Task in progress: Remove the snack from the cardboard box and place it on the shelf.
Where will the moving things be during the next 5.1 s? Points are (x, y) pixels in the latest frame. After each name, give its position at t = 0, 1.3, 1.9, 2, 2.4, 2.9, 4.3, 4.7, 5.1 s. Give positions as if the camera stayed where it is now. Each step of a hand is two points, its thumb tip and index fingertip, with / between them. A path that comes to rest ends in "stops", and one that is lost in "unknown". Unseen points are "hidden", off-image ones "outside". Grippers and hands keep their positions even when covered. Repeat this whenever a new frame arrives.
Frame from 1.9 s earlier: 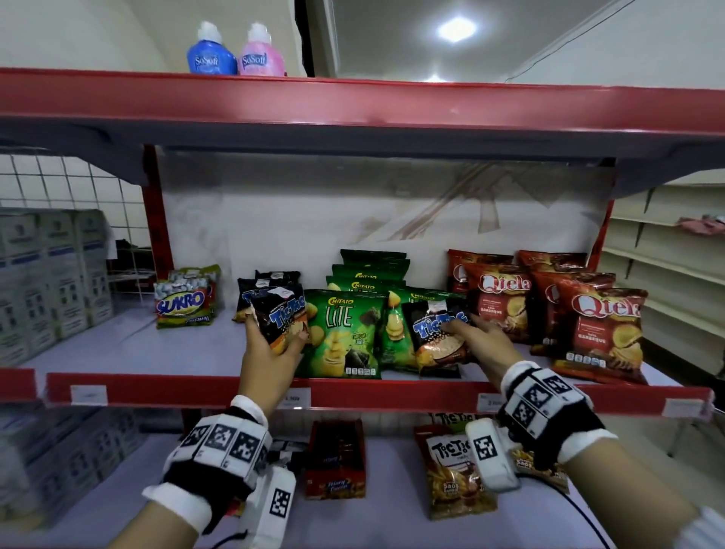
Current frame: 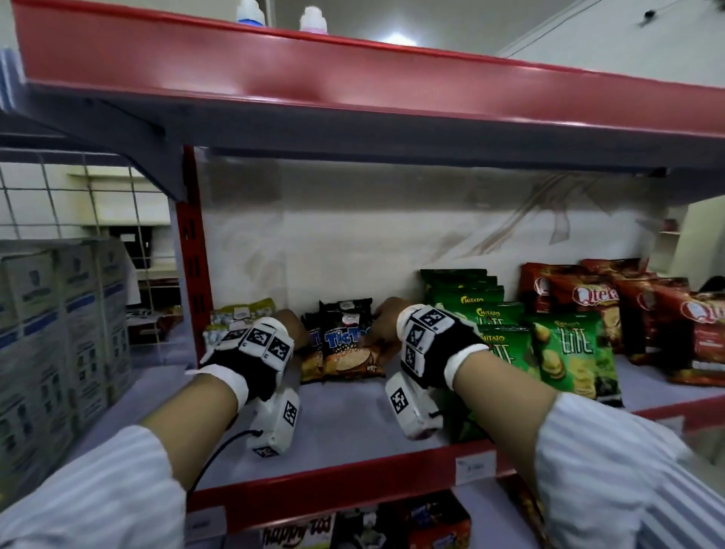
black TicTac snack packet: (349, 345) (367, 359) (367, 359) (367, 359) (367, 359) hidden hidden hidden hidden
left hand: (306, 340)/(296, 336) (366, 330)/(352, 343) (540, 472)/(542, 480) (559, 543)/(560, 548) outside outside outside outside outside
right hand: (362, 340)/(371, 328) (541, 314)/(545, 312) (629, 460)/(641, 464) (617, 524)/(627, 526) outside outside outside outside outside

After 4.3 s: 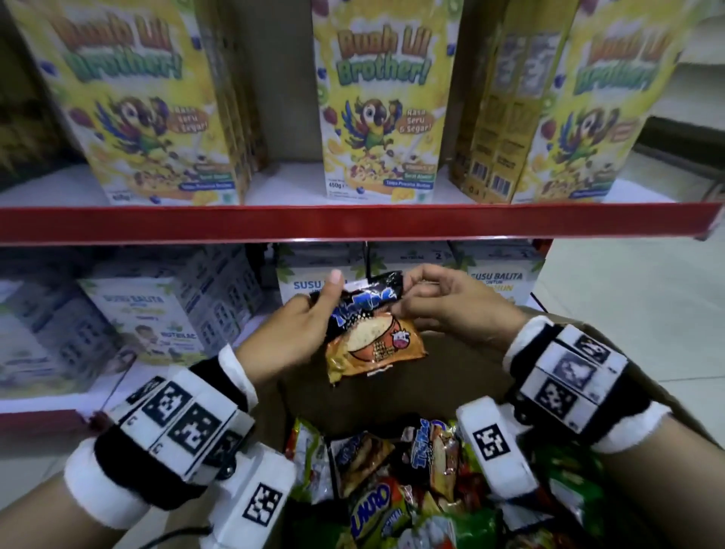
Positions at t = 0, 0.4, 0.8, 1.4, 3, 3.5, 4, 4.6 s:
black and orange TicTac snack packet: (369, 328) (344, 292) (293, 315) (243, 289) (263, 311) (275, 281) (304, 270) (282, 244)
black and orange TicTac snack packet: (362, 458) (362, 458) (362, 458) (349, 431) (323, 322) (339, 300) (372, 283) (336, 214)
black and orange TicTac snack packet: (434, 455) (434, 455) (434, 455) (434, 455) (434, 455) (445, 294) (447, 273) (383, 229)
left hand: (346, 269)/(338, 321) (301, 240)/(317, 244) (252, 258)/(273, 273) (189, 248)/(219, 263) (295, 296)/(256, 269) (315, 266)/(297, 243) (347, 251)/(333, 228) (314, 229)/(309, 221)
right hand: (393, 314)/(402, 294) (354, 336)/(344, 320) (371, 410)/(382, 410) (365, 424)/(352, 392) (429, 451)/(430, 424) (438, 284)/(426, 272) (433, 258)/(424, 255) (373, 232)/(375, 226)

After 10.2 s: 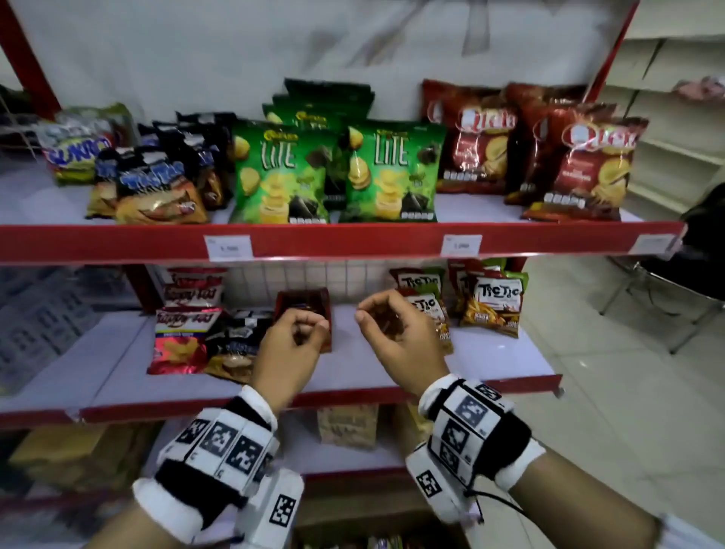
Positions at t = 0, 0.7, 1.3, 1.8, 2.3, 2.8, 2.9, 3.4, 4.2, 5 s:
yellow Sukro snack packet: hidden hidden outside outside (336, 545) (323, 543) (319, 535) (316, 540) outside (289, 534)
yellow Sukro snack packet: hidden outside outside outside outside outside outside outside (339, 542) (316, 513)
left hand: (323, 320)/(324, 324) (335, 470)/(339, 467) (341, 524)/(343, 527) (335, 533)/(335, 539) (330, 515)/(336, 505) (314, 509)/(317, 504) (306, 502)/(311, 499) (305, 503)/(313, 507) (328, 529)/(323, 506) (305, 510)/(304, 495)
right hand: (358, 310)/(360, 312) (368, 473)/(363, 466) outside outside (345, 530)/(344, 514) (353, 539)/(349, 532) (373, 543)/(375, 535) outside/(382, 543) (337, 548)/(338, 531) outside

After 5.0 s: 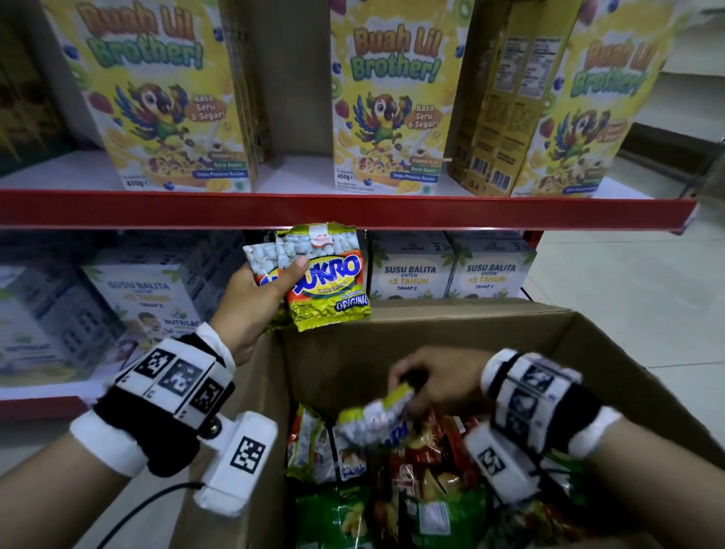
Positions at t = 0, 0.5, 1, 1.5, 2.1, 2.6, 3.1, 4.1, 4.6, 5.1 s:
yellow Sukro snack packet: (265, 272) (302, 264) (323, 266) (319, 223) outside hidden hidden hidden hidden hidden
yellow Sukro snack packet: (325, 276) (342, 270) (350, 254) (336, 221) outside hidden hidden hidden hidden hidden
yellow Sukro snack packet: (377, 420) (401, 271) (397, 279) (389, 244) outside hidden hidden hidden hidden hidden
left hand: (304, 260)/(300, 254) (343, 249)/(343, 244) (373, 277)/(364, 249) (361, 231)/(347, 219) outside unknown
right hand: (404, 418)/(390, 409) (418, 234)/(413, 236) (412, 246)/(409, 247) (396, 228)/(396, 209) outside unknown

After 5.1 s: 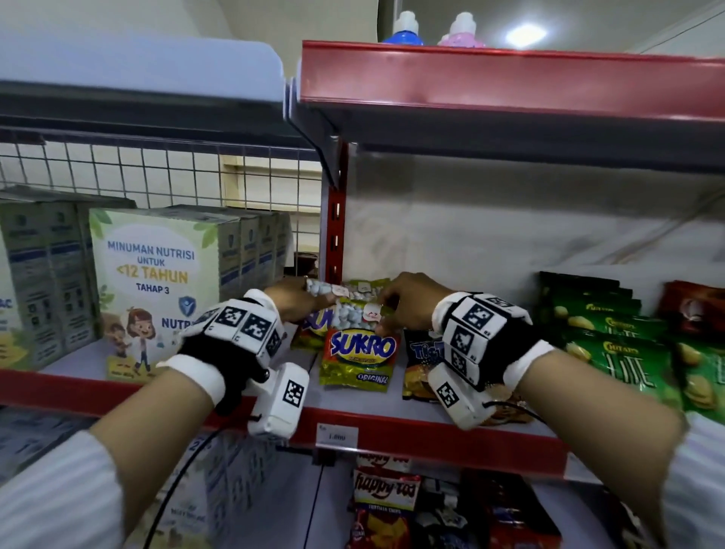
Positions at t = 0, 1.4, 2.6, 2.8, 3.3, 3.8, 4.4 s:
yellow Sukro snack packet: (360, 346) (408, 357) hidden hidden hidden hidden hidden
left hand: (332, 294)/(324, 298) (502, 357)/(514, 378) outside outside outside outside outside
right hand: (374, 331)/(380, 310) (586, 383)/(593, 385) outside outside outside outside outside

